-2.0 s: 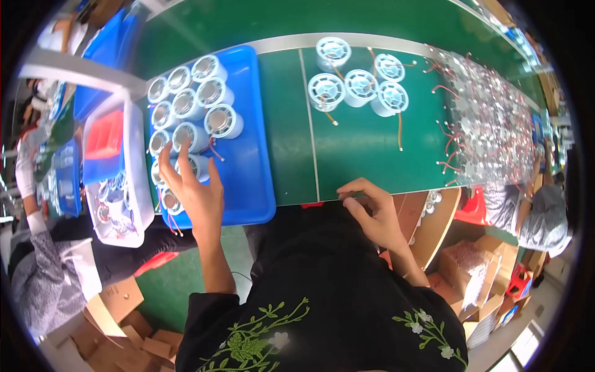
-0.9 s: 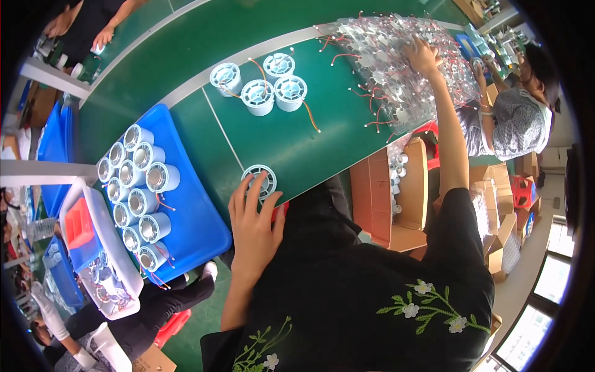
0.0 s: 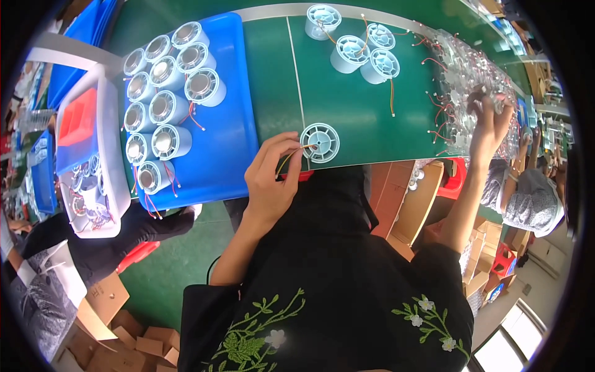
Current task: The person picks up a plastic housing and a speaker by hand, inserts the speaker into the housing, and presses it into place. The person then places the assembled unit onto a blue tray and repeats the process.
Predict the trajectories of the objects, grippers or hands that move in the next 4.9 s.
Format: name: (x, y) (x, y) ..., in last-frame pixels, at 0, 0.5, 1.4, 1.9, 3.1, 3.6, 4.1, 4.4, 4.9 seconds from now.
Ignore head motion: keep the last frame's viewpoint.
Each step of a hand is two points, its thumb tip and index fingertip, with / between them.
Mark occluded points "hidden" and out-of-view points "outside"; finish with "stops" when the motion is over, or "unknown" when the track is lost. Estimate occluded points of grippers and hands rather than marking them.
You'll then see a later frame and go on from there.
light blue plastic housing: (319, 143) (332, 155) (340, 143) hidden (335, 152) stops
round metal speaker with wire: (491, 102) (342, 127) (353, 171) (333, 147) (342, 155) (343, 155) (362, 157) (351, 151) (343, 156)
left hand: (299, 152)/(298, 143) (312, 157)/(311, 153) (324, 163)/(331, 137) (328, 160)/(332, 163) (303, 153)/(304, 150) (303, 152)/(304, 150) (310, 159)/(313, 154) (301, 148)/(305, 144) (298, 154)/(300, 152)
right hand: (483, 96)/(489, 92) (336, 129)/(335, 117) (349, 171)/(340, 149) (344, 172)/(331, 138) (343, 169)/(338, 143) (344, 167)/(339, 143) (350, 168)/(358, 142) (343, 163)/(347, 141) (335, 164)/(338, 145)

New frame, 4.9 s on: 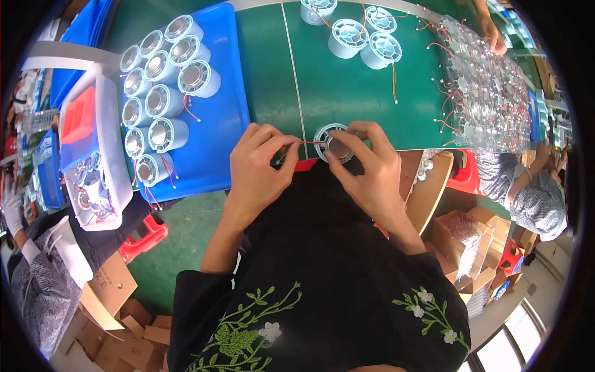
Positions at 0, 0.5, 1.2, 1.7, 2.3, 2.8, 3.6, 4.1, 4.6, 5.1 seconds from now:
light blue plastic housing: (334, 143) (332, 143) (332, 140) (282, 146) (185, 161) (180, 162) stops
light blue plastic housing: (348, 37) (348, 37) (348, 37) (348, 37) (348, 37) (338, 37) (294, 120) (318, 138) (325, 145) (324, 143)
round metal speaker with wire: (339, 146) (337, 146) (331, 142) (278, 147) (177, 165) stops
round metal speaker with wire: hidden hidden hidden hidden hidden hidden (501, 130) (390, 127) (349, 128) (344, 124)
left hand: (294, 144)/(295, 142) (293, 145)/(294, 143) (310, 142)/(309, 119) (307, 169)/(282, 121) (195, 171)/(169, 148) (344, 74)/(344, 46) (304, 137)/(314, 121) (328, 155)/(326, 136) (295, 142)/(296, 138) (289, 143)/(288, 138)
right hand: (333, 154)/(334, 134) (329, 153)/(332, 133) (335, 139)/(342, 109) (364, 127)/(367, 101) (357, 124)/(364, 99) (454, 127)/(464, 119) (495, 120)/(503, 119) (361, 133)/(381, 124) (316, 139)/(344, 133) (315, 136)/(341, 126)

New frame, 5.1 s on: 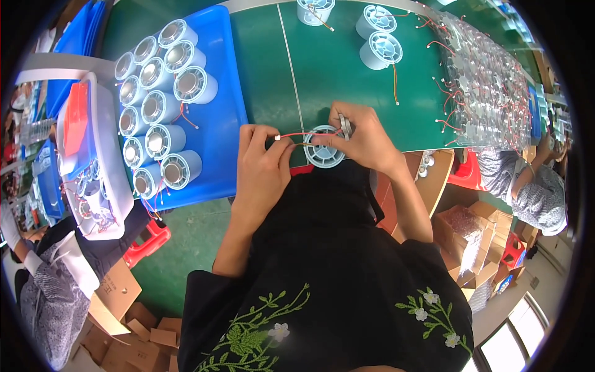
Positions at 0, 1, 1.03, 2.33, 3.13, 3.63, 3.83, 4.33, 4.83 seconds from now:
light blue plastic housing: (324, 146) (327, 128) (327, 128) (326, 128) (303, 138) (209, 113) stops
light blue plastic housing: (488, 18) (488, 18) (488, 18) (488, 18) (488, 18) (488, 18) (488, 18) outside (315, 122)
round metal speaker with wire: (344, 126) (340, 135) (339, 135) (325, 129) (298, 143) (201, 116) hidden hidden hidden
left hand: (289, 146)/(287, 141) (308, 139)/(310, 132) (307, 138)/(308, 132) (307, 121)/(303, 106) (301, 146)/(289, 112) (220, 128)/(193, 97) (232, 113)/(209, 66) outside (312, 136)/(312, 80)
right hand: (315, 139)/(341, 128) (335, 147)/(330, 119) (333, 147)/(328, 118) (330, 124)/(328, 100) (335, 122)/(330, 105) (323, 155)/(317, 132) (339, 150)/(335, 133) (353, 140)/(349, 135) (504, 103)/(513, 92)

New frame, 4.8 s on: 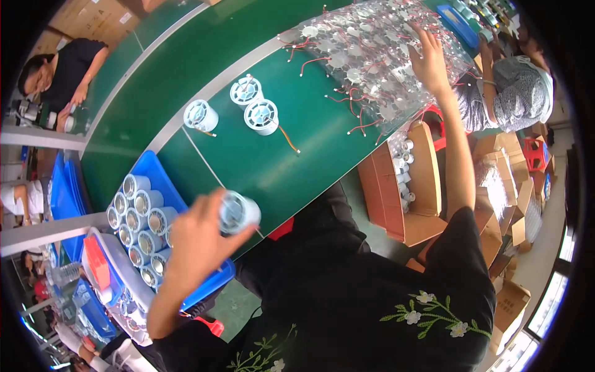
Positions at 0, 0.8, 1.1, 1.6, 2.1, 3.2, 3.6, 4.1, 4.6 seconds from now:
light blue plastic housing: (236, 213) (233, 227) (229, 228) (214, 239) (218, 233) (208, 243) (211, 239) (215, 235) (219, 235)
round metal speaker with wire: hidden outside (337, 64) (255, 210) (253, 209) (257, 220) (257, 207) (260, 211) (254, 209)
left hand: (245, 220)/(221, 184) (249, 230)/(242, 227) (241, 235)/(230, 225) (250, 231)/(243, 218) (247, 228)/(243, 218) (242, 230)/(246, 217) (251, 228)/(249, 216) (254, 227)/(251, 216) (250, 229)/(246, 225)
right hand: (410, 46)/(409, 29) (404, 0)/outside (338, 85)/(330, 51) (268, 220)/(239, 203) (271, 212)/(240, 206) (263, 219)/(254, 204) (262, 222)/(243, 199) (264, 222)/(241, 204) (265, 216)/(239, 205)

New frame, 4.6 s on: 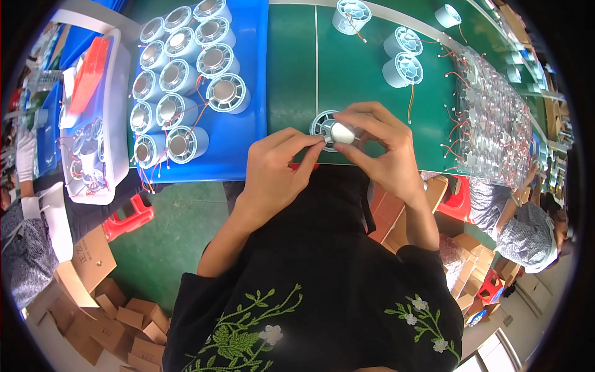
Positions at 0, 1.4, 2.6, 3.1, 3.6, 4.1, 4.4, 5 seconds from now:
light blue plastic housing: (228, 93) (228, 93) (228, 93) (228, 93) (228, 93) (228, 93) (219, 96) (207, 102)
light blue plastic housing: (329, 129) (333, 133) (335, 135) (336, 138) (328, 150) (232, 138) (212, 138) (216, 135)
light blue plastic housing: (447, 16) (447, 16) (447, 16) (447, 16) (447, 16) (447, 16) (447, 16) outside
round metal speaker with wire: (224, 90) (224, 90) (224, 90) (224, 90) (224, 90) (224, 90) (218, 94) (202, 98)
round metal speaker with wire: (342, 133) (333, 135) (335, 135) (335, 137) (327, 150) (230, 138) (210, 138) (211, 135)
left hand: (319, 146)/(318, 139) (314, 131)/(308, 111) (345, 152)/(329, 111) (344, 143)/(332, 117) (333, 166)/(314, 119) (235, 157)/(221, 113) (217, 160)/(201, 118) outside
right hand: (343, 147)/(336, 117) (338, 128)/(333, 106) (343, 142)/(337, 121) (343, 135)/(340, 119) (340, 138)/(332, 123) (282, 127)/(273, 100) (208, 116)/(236, 58) (323, 144)/(332, 116)

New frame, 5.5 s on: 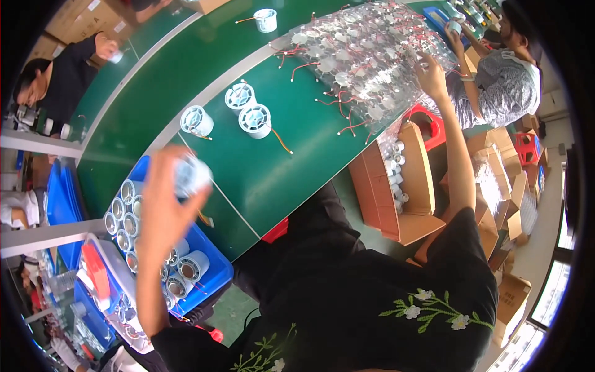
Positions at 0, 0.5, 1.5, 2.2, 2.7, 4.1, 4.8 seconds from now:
light blue plastic housing: (190, 177) (238, 217) (228, 220) (232, 216) (232, 220) (240, 214) (246, 210)
round metal speaker with wire: hidden (420, 39) (253, 201) (250, 222) (238, 215) (244, 210) (248, 209)
left hand: (198, 186)/(186, 153) (244, 233)/(219, 206) (253, 222)/(246, 209) (241, 231)/(244, 229) (232, 228)/(230, 226) (238, 229)/(234, 228) (267, 220)/(240, 204)
right hand: (415, 62)/(415, 49) (408, 48)/(411, 37) (258, 214)/(240, 193) (264, 228)/(242, 222) (251, 223)/(225, 213) (250, 212)/(230, 210) (240, 211)/(244, 202)

